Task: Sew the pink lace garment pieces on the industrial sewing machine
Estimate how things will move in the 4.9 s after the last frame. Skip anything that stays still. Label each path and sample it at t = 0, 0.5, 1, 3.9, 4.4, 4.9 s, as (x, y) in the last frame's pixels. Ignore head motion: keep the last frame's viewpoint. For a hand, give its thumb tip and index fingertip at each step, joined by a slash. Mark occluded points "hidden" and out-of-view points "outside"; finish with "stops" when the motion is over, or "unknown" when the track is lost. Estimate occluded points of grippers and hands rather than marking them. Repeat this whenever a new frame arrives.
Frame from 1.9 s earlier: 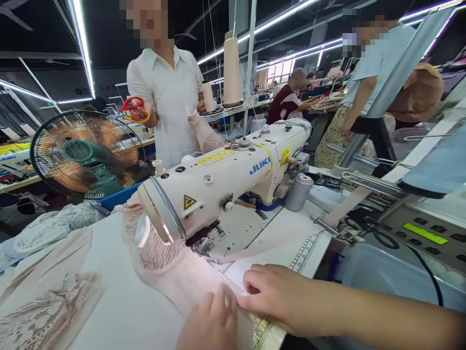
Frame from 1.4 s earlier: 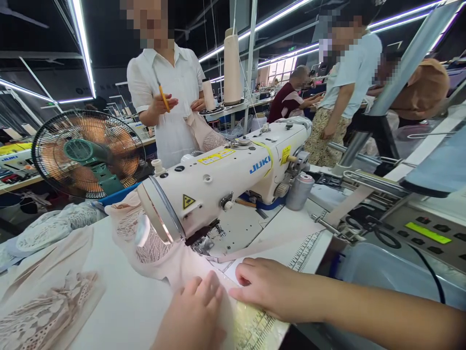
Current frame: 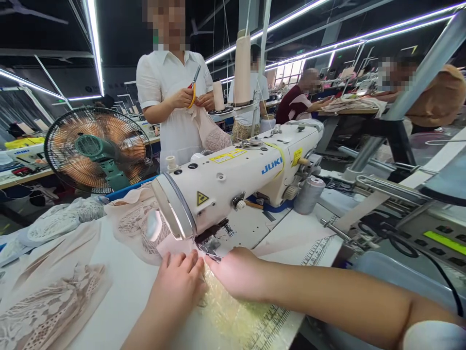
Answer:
pink lace bra piece: (149, 233) (141, 223) (146, 225) (139, 211) (139, 211) hidden
left hand: (202, 281)/(203, 260) (167, 258)/(160, 248) (155, 245)/(150, 234) unknown
right hand: (239, 285)/(205, 256) (231, 285)/(224, 280) (230, 281)/(218, 277) unknown

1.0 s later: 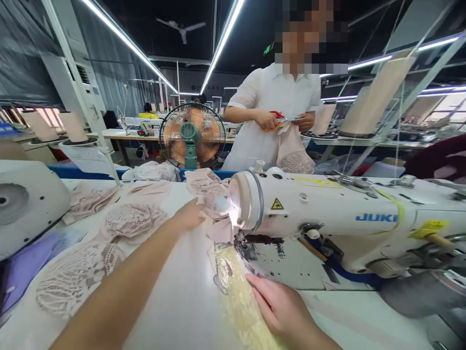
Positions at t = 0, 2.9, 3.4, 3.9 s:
pink lace bra piece: (211, 199) (211, 187) (211, 187) hidden

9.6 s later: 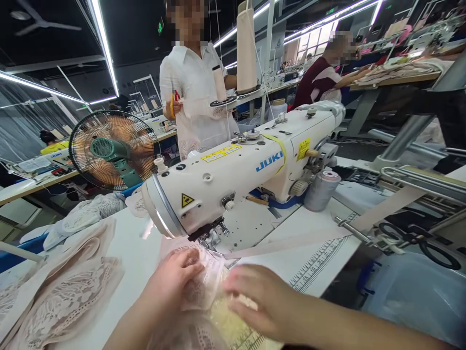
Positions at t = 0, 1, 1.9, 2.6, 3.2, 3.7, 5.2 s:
pink lace bra piece: (198, 292) (186, 289) (177, 293) (175, 291) (193, 296) (202, 292) (174, 329)
left hand: (190, 275)/(205, 270) (200, 276)/(211, 268) (191, 262)/(203, 255) (194, 289)/(193, 296) (185, 269)/(195, 258) (186, 277)/(200, 263) (156, 331)/(167, 325)
right hand: (230, 310)/(219, 301) (222, 273)/(222, 278) (225, 275)/(213, 271) (230, 287)/(218, 285) (220, 294)/(211, 291) (229, 295)/(218, 288) (216, 296)/(236, 305)

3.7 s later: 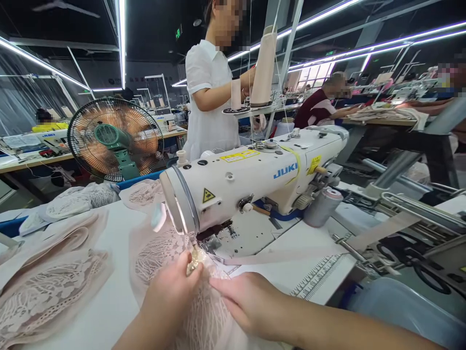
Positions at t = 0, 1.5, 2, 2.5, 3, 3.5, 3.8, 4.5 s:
pink lace bra piece: (198, 297) (170, 333) (185, 329) (196, 326) (175, 349) outside outside (219, 349)
small dark marking chalk: hidden hidden hidden hidden outside (191, 329) (187, 330) (138, 289)
left hand: (182, 278)/(197, 266) (152, 334)/(160, 329) unknown
right hand: (227, 301)/(215, 293) (216, 301)/(237, 312) (241, 259)/(241, 264) (273, 222)/(275, 223) outside (198, 338)/(181, 323) (197, 337)/(182, 334) (145, 291)/(147, 292)

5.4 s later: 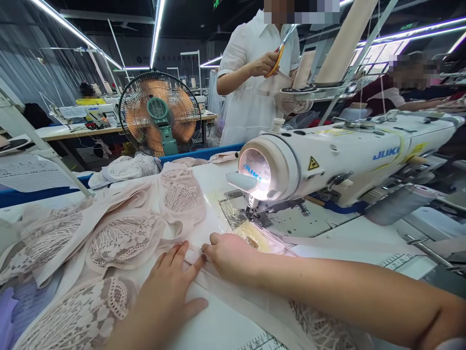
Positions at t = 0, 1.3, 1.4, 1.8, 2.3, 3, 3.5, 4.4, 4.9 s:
pink lace bra piece: (284, 311) (281, 312) (282, 312) (285, 315) (286, 318) (289, 317) (289, 321) (257, 313) (256, 315)
small dark marking chalk: (205, 255) hidden hidden (211, 250) (198, 260) (204, 259) (208, 258) (202, 249) (183, 256)
left hand: (203, 299)/(202, 255) (204, 298)/(201, 255) (204, 298)/(202, 256) (212, 311)/(196, 262) (211, 312)/(207, 262) (211, 310)/(206, 260) (208, 309)/(203, 260) (197, 293)/(190, 256) (198, 299)/(191, 261)

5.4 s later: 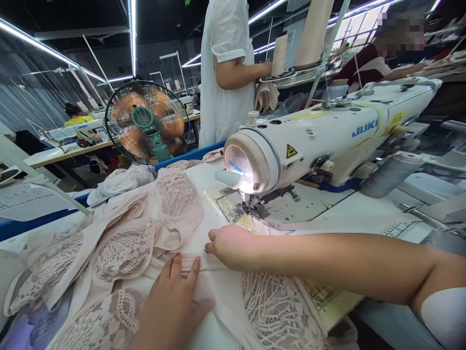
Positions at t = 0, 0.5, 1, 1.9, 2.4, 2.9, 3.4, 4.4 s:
pink lace bra piece: (262, 304) (263, 306) (263, 312) (263, 308) (263, 298) (267, 302) (272, 306) (271, 302)
small dark marking chalk: (192, 260) (198, 261) hidden hidden (233, 240) (233, 247) (222, 252) hidden
left hand: (205, 298)/(197, 259) (217, 302)/(208, 264) (212, 302)/(206, 261) (222, 301)/(216, 260) (214, 293)/(211, 260) unknown

